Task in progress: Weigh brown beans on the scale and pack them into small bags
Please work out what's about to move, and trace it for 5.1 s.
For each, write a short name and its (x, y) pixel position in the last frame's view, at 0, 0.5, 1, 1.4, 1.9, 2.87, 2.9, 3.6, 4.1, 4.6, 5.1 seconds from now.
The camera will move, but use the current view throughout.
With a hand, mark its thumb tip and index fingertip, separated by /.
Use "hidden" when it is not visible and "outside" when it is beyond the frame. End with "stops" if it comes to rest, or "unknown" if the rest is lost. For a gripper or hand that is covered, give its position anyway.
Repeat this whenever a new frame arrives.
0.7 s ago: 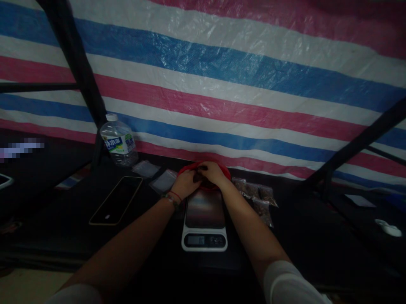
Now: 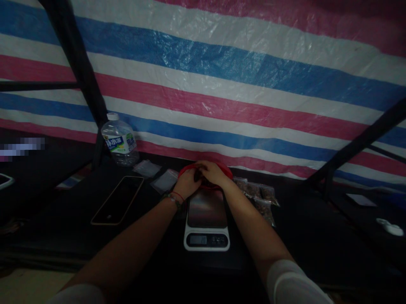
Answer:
small clear measuring cup: (197, 175) (196, 174) (198, 175) (198, 175) (197, 173) (198, 175) (198, 174) (205, 194) stops
small clear zip bag: hidden hidden hidden hidden hidden hidden hidden hidden (179, 207) (193, 174) (194, 176)
left hand: (200, 178)/(200, 172) (199, 174)/(199, 169) (199, 179)/(200, 171) (200, 178)/(200, 172) (198, 177)/(200, 168) (200, 178)/(202, 168) (200, 177)/(202, 167) (202, 200)/(205, 181) (181, 220)/(190, 198) (199, 183)/(199, 164) (201, 182)/(201, 164)
right hand: (203, 169)/(193, 164) (201, 181)/(197, 176) (204, 171)/(200, 168) (203, 172)/(196, 170) (206, 168)/(201, 168) (211, 167)/(202, 166) (211, 167)/(202, 166) (216, 191)/(214, 190) (214, 186)/(215, 187) (200, 177)/(197, 183) (203, 172)/(199, 176)

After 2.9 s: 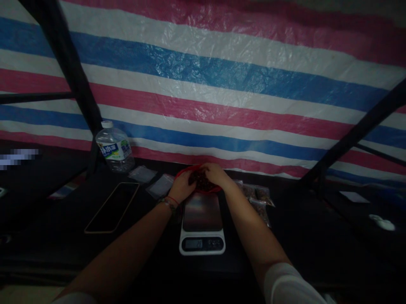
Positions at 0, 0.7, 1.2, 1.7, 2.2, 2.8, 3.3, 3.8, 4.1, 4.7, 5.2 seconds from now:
small clear measuring cup: (193, 178) (200, 198) (200, 198) (200, 198) (200, 198) (201, 195) (204, 178) (205, 197) stops
small clear zip bag: hidden hidden (175, 212) (187, 178) (189, 180) (180, 176) (185, 179) (181, 176) stops
left hand: (195, 181)/(198, 171) (197, 204)/(200, 185) (176, 225)/(185, 202) (194, 187)/(193, 168) (196, 186)/(196, 168) (188, 180)/(183, 164) (191, 185)/(189, 169) (187, 179)/(184, 166) stops
right hand: (206, 171)/(198, 169) (211, 194)/(209, 194) (209, 189)/(210, 191) (195, 181)/(192, 186) (197, 176)/(194, 180) (204, 205)/(196, 197) (205, 186)/(197, 178) (209, 206)/(200, 195) (215, 187)/(208, 182) (216, 204)/(203, 189) (210, 206)/(199, 194)

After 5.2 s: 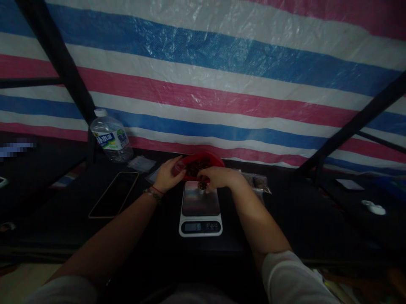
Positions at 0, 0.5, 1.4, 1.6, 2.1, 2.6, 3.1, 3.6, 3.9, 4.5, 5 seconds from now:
small clear measuring cup: (203, 183) (202, 165) (191, 167) (192, 165) (195, 187) (197, 190) (197, 190) (197, 190) (197, 190) (195, 182) (191, 169)
small clear zip bag: (178, 168) (182, 169) (183, 171) (184, 170) (169, 163) (173, 169) (176, 166) (177, 168) (173, 164) hidden hidden
left hand: (184, 170)/(183, 157) (189, 174)/(187, 158) (191, 173)/(188, 160) (190, 173)/(188, 159) (177, 162)/(169, 151) (178, 172)/(177, 174) (181, 165)/(180, 168) (182, 167)/(181, 169) (179, 164)/(177, 159) (198, 184)/(199, 177) (194, 170)/(191, 167)
right hand: (208, 193)/(197, 182) (202, 172)/(192, 166) (194, 170)/(184, 162) (195, 169)/(185, 159) (197, 197)/(190, 185) (213, 165)/(215, 160) (216, 158)/(214, 153) (197, 173)/(193, 167) (194, 174)/(189, 166) (197, 173)/(194, 171) (195, 164)/(193, 160)

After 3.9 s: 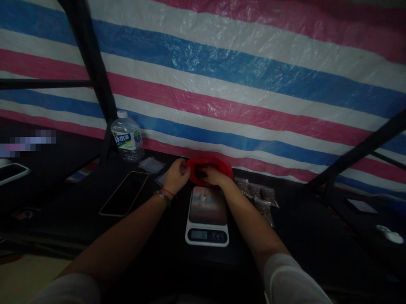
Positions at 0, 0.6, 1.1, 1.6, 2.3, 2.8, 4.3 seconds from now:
small clear measuring cup: (204, 196) (202, 188) (199, 174) (199, 173) (199, 172) (198, 170) (198, 174)
left hand: (189, 169)/(187, 163) (207, 191)/(208, 184) (203, 176)/(199, 172) (203, 175)/(198, 172) (204, 176)/(201, 172) (202, 173)/(198, 168) (201, 176)/(198, 174)
right hand: (201, 180)/(197, 172) (205, 179)/(201, 177) (204, 170)/(201, 166) (201, 170)/(198, 167) (202, 162)/(196, 162) (209, 166)/(202, 164) (203, 171)/(196, 167)

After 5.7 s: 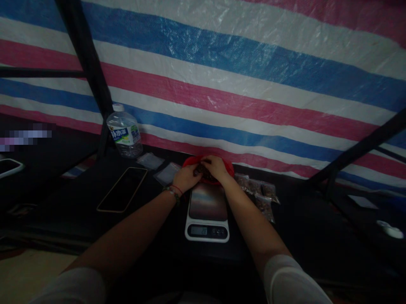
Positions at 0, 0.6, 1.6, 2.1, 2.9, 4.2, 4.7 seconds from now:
small clear measuring cup: (198, 171) (198, 170) (198, 170) (197, 170) (197, 171) (197, 171) (207, 191)
left hand: (201, 173)/(200, 169) (200, 173)/(199, 168) (202, 173)/(200, 168) (202, 173)/(201, 168) (200, 173)/(200, 169) (201, 176)/(199, 169) (201, 186)/(207, 169)
right hand: (203, 163)/(199, 162) (204, 165)/(197, 165) (203, 163)/(200, 164) (202, 164)/(198, 166) (199, 168)/(197, 169) (211, 166)/(207, 165) (211, 160)/(205, 160)

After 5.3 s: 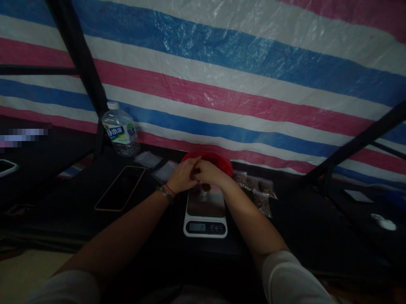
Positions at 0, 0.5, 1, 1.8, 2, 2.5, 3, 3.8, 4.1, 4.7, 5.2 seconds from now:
small clear measuring cup: (206, 189) (206, 189) (206, 189) (206, 178) (206, 169) (202, 166) (197, 166) (203, 188) (204, 192) stops
small clear zip bag: (194, 171) (193, 170) (183, 164) (186, 166) (187, 166) (192, 170) (192, 171) (186, 166) (195, 170) (200, 167) (200, 167)
left hand: (199, 178)/(201, 158) (198, 175)/(198, 160) (192, 165)/(188, 161) unknown
right hand: (195, 175)/(190, 177) (196, 171)/(190, 173) (215, 189)/(200, 176) (210, 184)/(199, 178) (207, 176)/(199, 167) (203, 172)/(195, 163) (201, 171)/(195, 164) (205, 196)/(200, 183) (200, 172)/(196, 171) (206, 160)/(203, 161) (205, 159)/(203, 159)

